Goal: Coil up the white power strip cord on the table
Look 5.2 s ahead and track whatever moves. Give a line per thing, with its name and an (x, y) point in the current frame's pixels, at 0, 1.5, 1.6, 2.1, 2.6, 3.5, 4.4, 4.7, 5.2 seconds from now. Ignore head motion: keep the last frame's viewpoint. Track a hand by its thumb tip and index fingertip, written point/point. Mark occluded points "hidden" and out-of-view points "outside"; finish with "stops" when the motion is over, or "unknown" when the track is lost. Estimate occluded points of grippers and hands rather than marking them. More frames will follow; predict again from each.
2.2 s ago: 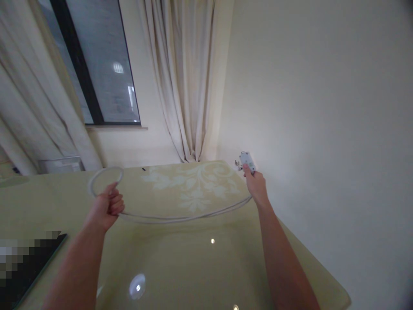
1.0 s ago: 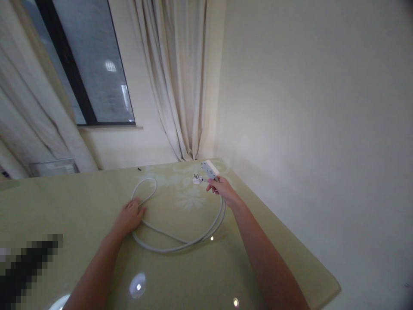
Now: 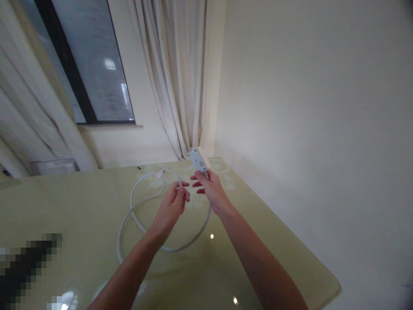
white power strip with cord: (199, 160) (162, 185) (154, 181) (163, 174) (182, 171) (200, 194) (224, 151) (228, 155) (218, 178)
left hand: (187, 185)/(189, 185) (199, 189)/(195, 191) (199, 189)/(194, 187) (201, 194)/(197, 187) (203, 203)/(204, 200) (189, 203)/(192, 198) (153, 244)/(161, 243) (131, 244)/(142, 241) (127, 239)/(135, 234)
right hand: (194, 171)/(195, 174) (195, 178)/(197, 159) (196, 176)/(193, 166) (188, 180)/(185, 168) (196, 174)/(196, 182) (202, 181)/(203, 191) (232, 154)/(236, 170) (247, 161)/(252, 179) (232, 185)/(238, 200)

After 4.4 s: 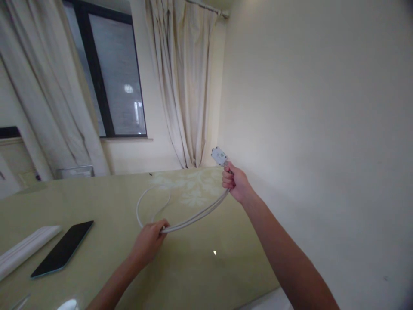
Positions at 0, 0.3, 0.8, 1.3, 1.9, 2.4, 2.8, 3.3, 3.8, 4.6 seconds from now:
white power strip with cord: (219, 158) (223, 161) (216, 179) (213, 175) (233, 158) (180, 180) (184, 167) (208, 157) (221, 172) (209, 180)
left hand: (163, 231)/(169, 232) (145, 232)/(153, 232) (141, 228)/(147, 227) (158, 224)/(149, 217) (155, 224)/(159, 221) (188, 199)/(186, 205) (194, 187)/(192, 183) (188, 203)/(206, 206) (167, 182)/(178, 187) (182, 193)/(186, 184)
right hand: (225, 160)/(227, 171) (233, 163)/(238, 176) (224, 181)/(229, 193) (220, 178)/(223, 189) (239, 167)/(237, 176) (194, 177)/(199, 190) (193, 176)/(193, 186) (210, 164)/(210, 174) (219, 180)/(215, 191) (205, 191)/(209, 193)

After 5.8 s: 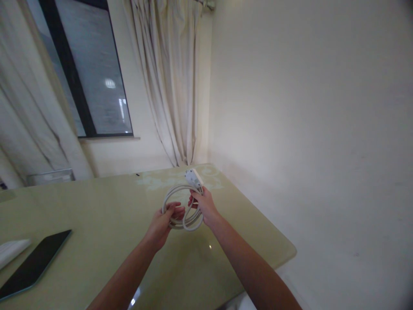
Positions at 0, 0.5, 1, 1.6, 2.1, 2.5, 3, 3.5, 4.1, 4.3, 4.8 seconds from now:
white power strip with cord: (194, 179) (193, 183) (201, 182) (198, 189) (205, 188) (214, 184) (216, 183) (215, 184) (214, 187) (210, 191) (213, 194)
left hand: (178, 204)/(179, 205) (182, 207)/(185, 206) (179, 204)/(178, 209) (189, 204)/(181, 215) (201, 203)/(196, 204) (203, 196)/(197, 187) (202, 192)/(191, 187) (197, 211)/(193, 197) (212, 219)/(214, 217) (213, 224)/(209, 216) (207, 224)/(200, 224)
right hand: (189, 189)/(193, 190) (189, 192)/(191, 194) (195, 190)/(201, 193) (196, 201)/(199, 200) (206, 198)/(207, 197) (214, 191)/(219, 187) (213, 186)/(223, 183) (217, 188)/(219, 181) (206, 181)/(203, 182) (196, 186)/(190, 181) (208, 201)/(203, 200)

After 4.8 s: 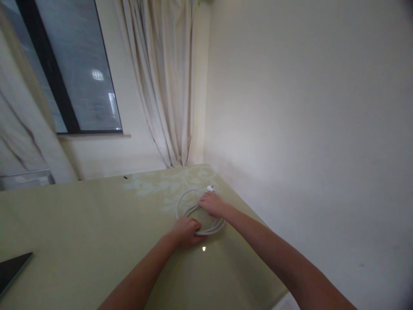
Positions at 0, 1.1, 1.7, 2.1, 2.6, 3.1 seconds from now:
white power strip with cord: (209, 200) (208, 183) stops
left hand: (202, 235)/(195, 235) (202, 208)/(200, 208) (203, 220)/(204, 210) (156, 252)/(145, 268) (151, 246)/(135, 265) (156, 226)/(158, 216)
right hand: (204, 208)/(198, 206) (215, 200)/(206, 193) (230, 199)/(223, 196) (228, 199)/(223, 200) (208, 203)/(206, 195) (193, 192)/(196, 194)

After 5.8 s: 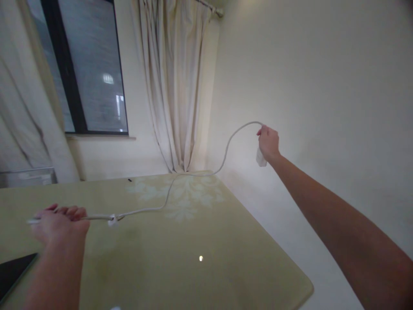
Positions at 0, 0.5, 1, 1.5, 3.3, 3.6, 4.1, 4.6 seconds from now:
white power strip with cord: (261, 156) (201, 171) (205, 159) (186, 189) (197, 163) (184, 172) (192, 166) (192, 165)
right hand: (264, 125)/(256, 136) (195, 169)/(204, 176) (199, 189)/(202, 194) (204, 201)/(204, 209) (194, 173)/(190, 181) (185, 178)/(183, 190) (192, 175)/(195, 186) (191, 176)/(190, 183)

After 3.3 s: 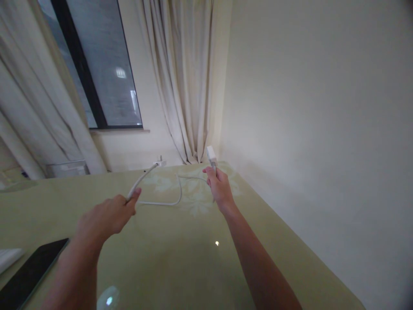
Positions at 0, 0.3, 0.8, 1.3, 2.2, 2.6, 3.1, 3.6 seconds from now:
white power strip with cord: (211, 155) (196, 165) (206, 159) (205, 158) (211, 155) (246, 195) (280, 203) (266, 207)
right hand: (207, 167)/(204, 175) (197, 172)/(196, 184) (206, 169)/(209, 180) (204, 169)/(204, 177) (223, 167)/(233, 179) (249, 158)/(251, 181) (269, 156)/(265, 182) (246, 157)/(238, 176)

